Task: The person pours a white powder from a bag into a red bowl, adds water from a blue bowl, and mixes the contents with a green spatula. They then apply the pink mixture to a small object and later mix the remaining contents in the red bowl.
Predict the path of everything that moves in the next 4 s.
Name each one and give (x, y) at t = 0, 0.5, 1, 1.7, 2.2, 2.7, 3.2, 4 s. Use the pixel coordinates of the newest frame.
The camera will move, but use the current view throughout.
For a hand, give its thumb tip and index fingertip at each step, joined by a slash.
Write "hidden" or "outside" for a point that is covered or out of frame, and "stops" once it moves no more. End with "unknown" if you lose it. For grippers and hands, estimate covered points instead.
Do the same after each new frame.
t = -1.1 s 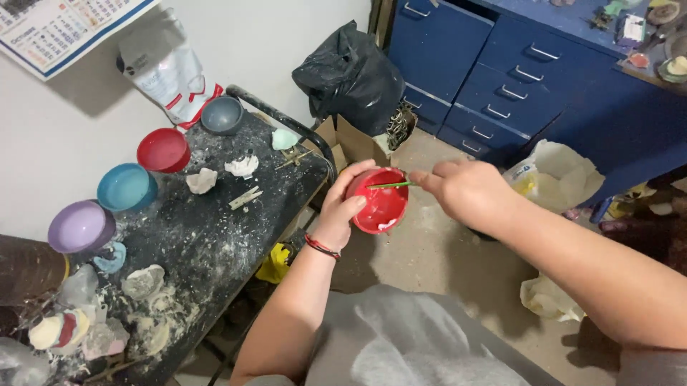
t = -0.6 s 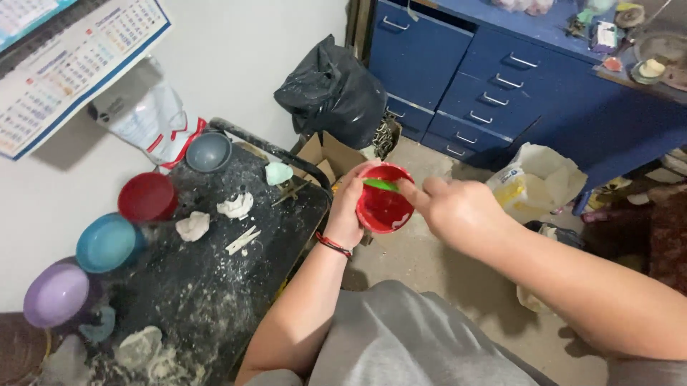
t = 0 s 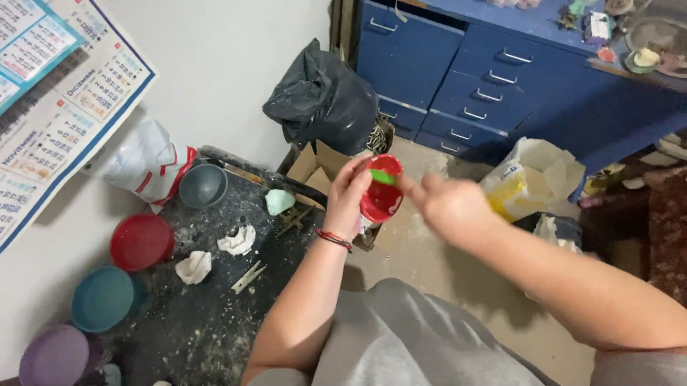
red mixing bowl: (381, 189) (372, 182) (374, 161) (382, 144) (369, 145) (359, 133) (317, 158) (343, 170)
green spatula: (393, 181) (388, 173) (399, 171) (396, 143) (398, 125) (384, 177) (380, 149) (386, 186)
left hand: (374, 172)/(372, 157) (366, 166)/(365, 152) (371, 155)/(365, 135) (356, 127)/(365, 123) (362, 131)/(350, 122) (355, 136)/(337, 116) (290, 160)/(293, 152) (318, 147)/(333, 148)
right hand: (422, 200)/(412, 184) (419, 187)/(405, 173) (411, 188)/(410, 172) (414, 147)/(400, 136) (417, 128)/(410, 121) (397, 179)/(383, 184) (391, 158)/(386, 150) (395, 184)/(381, 182)

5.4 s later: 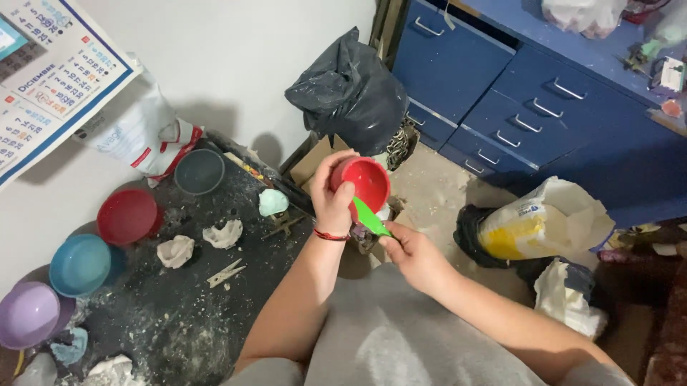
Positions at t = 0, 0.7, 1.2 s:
green spatula: (379, 226) (424, 191) (379, 218)
left hand: (358, 182)/(353, 154) (342, 159)/(344, 153) (345, 180)/(342, 148)
right hand: (383, 237)/(377, 230) (453, 192)/(433, 185) (389, 232)/(379, 225)

